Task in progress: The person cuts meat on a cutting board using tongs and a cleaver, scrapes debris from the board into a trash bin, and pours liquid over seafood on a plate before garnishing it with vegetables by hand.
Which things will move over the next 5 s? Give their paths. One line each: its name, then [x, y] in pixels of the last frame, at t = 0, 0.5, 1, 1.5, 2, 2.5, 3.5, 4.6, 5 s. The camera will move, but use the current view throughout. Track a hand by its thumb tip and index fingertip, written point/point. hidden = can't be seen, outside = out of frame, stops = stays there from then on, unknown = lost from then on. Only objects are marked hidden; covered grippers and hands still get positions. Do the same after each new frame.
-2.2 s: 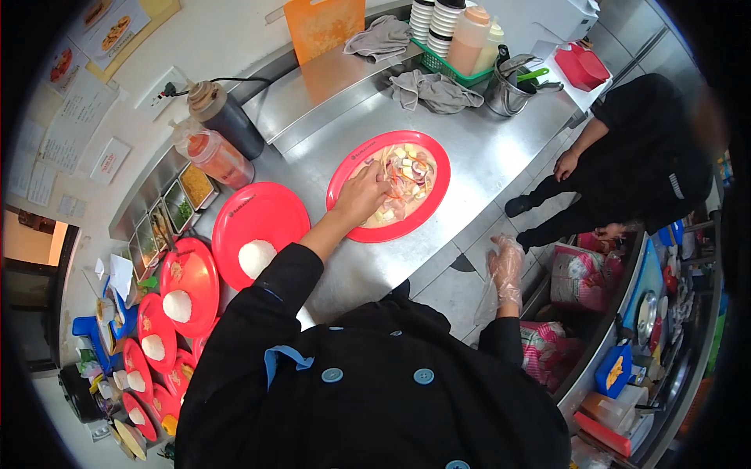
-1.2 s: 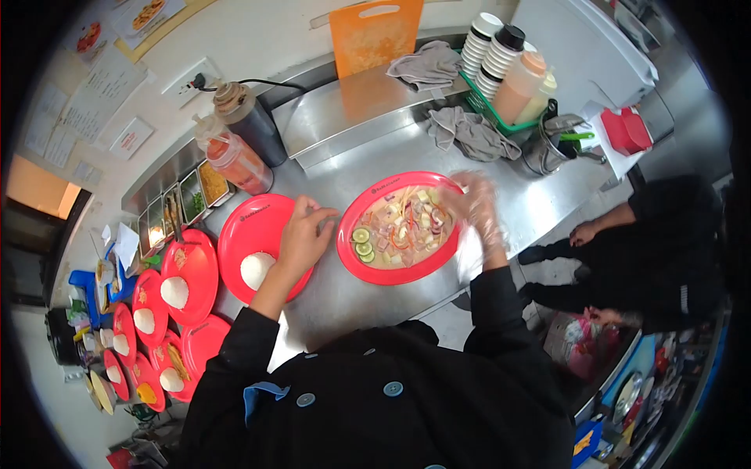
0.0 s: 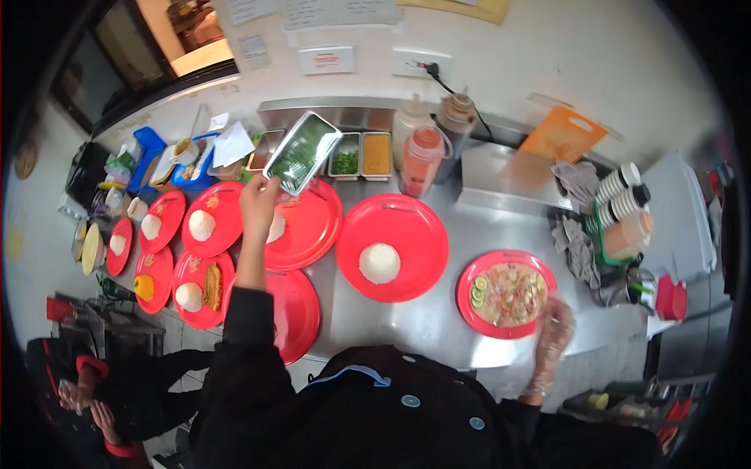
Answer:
small steel pan of sliced green vegetables: [302, 154] [454, 341] [457, 350] [437, 337] [443, 337] stops
clear plastic wrap: [304, 150] [453, 337] [451, 344] [456, 338] [464, 345] stops
left hand: [278, 180]/[279, 187] [424, 327]/[422, 322] [426, 314]/[425, 320] [457, 364]/[457, 362] [437, 316]/[447, 314] [426, 332]/[443, 330] [446, 326]/[449, 321] [452, 312]/[461, 307] [431, 330]/[439, 327]
right hand: [545, 309]/[550, 300] [483, 346]/[483, 352] [484, 359]/[486, 369] [466, 346]/[468, 353] [479, 347]/[485, 347] [485, 353]/[487, 350] [491, 345]/[498, 334] [539, 301]/[542, 294] [528, 315]/[532, 310]

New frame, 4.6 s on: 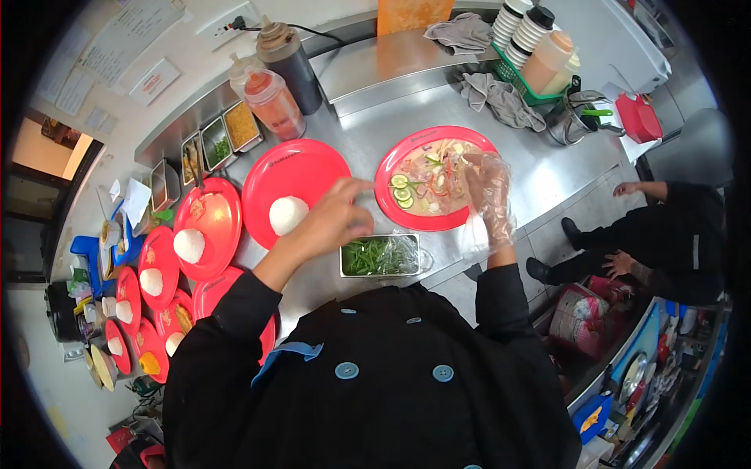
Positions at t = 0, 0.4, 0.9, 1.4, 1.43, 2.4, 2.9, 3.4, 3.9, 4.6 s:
left hand: [365, 228]/[372, 218] [360, 256]/[368, 249] [399, 220]/[399, 218] [452, 158]/[448, 156] [451, 153]/[447, 152] [364, 250]/[367, 241] [364, 254]/[363, 249] [380, 241]/[379, 236] [395, 251]/[393, 239] [440, 217]/[435, 215]
right hand: [468, 168]/[466, 159] [459, 189]/[461, 181] [416, 221]/[417, 205] [486, 178]/[483, 178] [484, 179]/[481, 179] [479, 175]/[483, 169] [479, 192]/[481, 187] [404, 233]/[401, 231] [415, 239]/[410, 238] [453, 215]/[449, 217]

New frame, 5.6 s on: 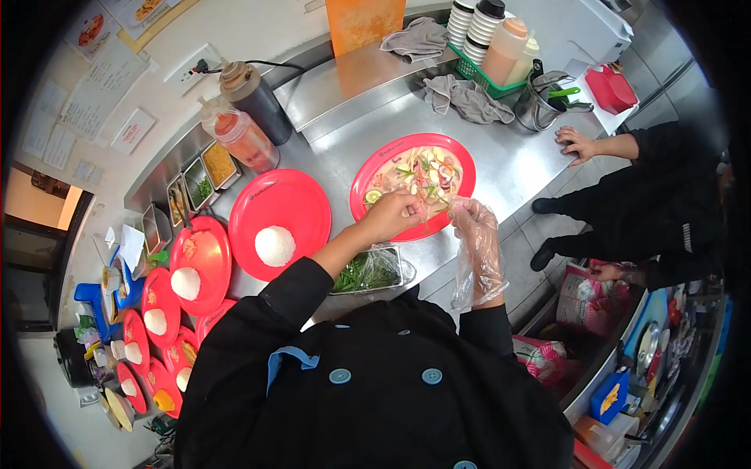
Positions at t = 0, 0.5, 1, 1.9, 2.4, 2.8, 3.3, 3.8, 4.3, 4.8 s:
left hand: [422, 218]/[421, 217] [398, 207]/[399, 197] [358, 215]/[359, 204] [341, 281]/[344, 275] [390, 222]/[388, 218] [402, 210]/[397, 200] [342, 241]/[343, 225] [343, 278]/[348, 269] [347, 282]/[350, 277] [388, 192]/[384, 188]
right hand: [457, 207]/[452, 206] [461, 175]/[459, 176] [462, 164]/[461, 165] [470, 180]/[474, 178] [489, 212]/[490, 210] [491, 223]/[491, 221] [450, 236]/[450, 232] [398, 268]/[407, 263] [400, 271]/[409, 264] [410, 269]/[414, 265]

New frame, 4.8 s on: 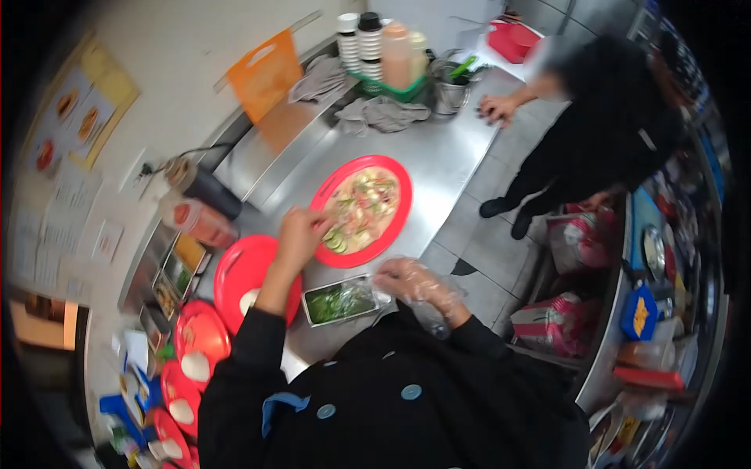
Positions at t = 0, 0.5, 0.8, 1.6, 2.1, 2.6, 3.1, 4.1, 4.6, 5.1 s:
small steel pan of sliced green vegetables: [340, 301] [340, 301] [340, 301] [342, 299] [304, 297] [137, 318] [151, 310] stops
clear plastic wrap: [364, 294] [364, 294] [364, 294] [364, 291] [319, 270] [129, 309] [146, 299] hidden hidden [149, 290]
left hand: [329, 223]/[325, 221] [349, 207]/[346, 207] [342, 214]/[338, 210] [338, 332]/[323, 281] [302, 332]/[270, 294] [149, 318]/[145, 332] [159, 304]/[148, 325] [156, 268]/[150, 260] [156, 300]/[152, 297] [159, 306]/[156, 285]
right hand: [376, 283]/[380, 278] [389, 282]/[390, 277] [383, 279]/[385, 275] [376, 302]/[388, 300] [345, 278]/[348, 277] [322, 289]/[327, 283] [335, 286]/[340, 282] [411, 279]/[422, 283] [435, 309]/[442, 307] [444, 330]/[447, 327]

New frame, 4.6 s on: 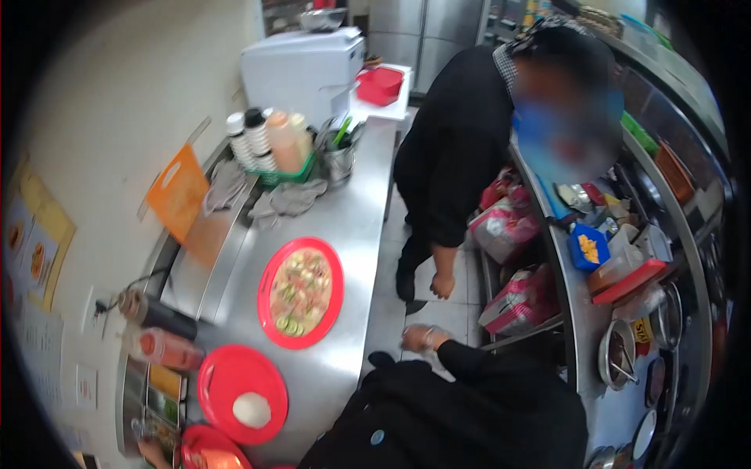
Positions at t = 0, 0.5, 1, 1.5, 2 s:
right hand: [405, 345]/[410, 342] [424, 360]/[425, 357] [422, 364]/[422, 360] [424, 346]/[429, 344] [407, 294]/[411, 290]

